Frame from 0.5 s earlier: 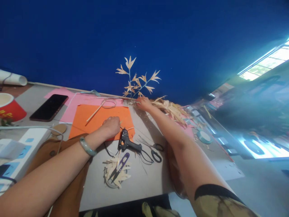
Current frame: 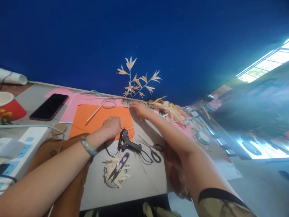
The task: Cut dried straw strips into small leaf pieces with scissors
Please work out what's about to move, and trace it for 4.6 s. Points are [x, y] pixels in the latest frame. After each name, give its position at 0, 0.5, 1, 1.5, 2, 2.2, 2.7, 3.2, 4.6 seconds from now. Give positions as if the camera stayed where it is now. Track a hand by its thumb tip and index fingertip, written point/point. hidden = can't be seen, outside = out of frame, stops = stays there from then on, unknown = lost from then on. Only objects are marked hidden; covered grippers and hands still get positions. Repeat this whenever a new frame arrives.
right hand: [137, 110]/[131, 107] [141, 112]/[134, 110] [138, 107]/[131, 106] [134, 117]/[136, 116] [139, 115]/[140, 113] [135, 107]/[135, 106] [138, 102]/[139, 104] [140, 108]/[138, 108] [152, 117]/[145, 114]

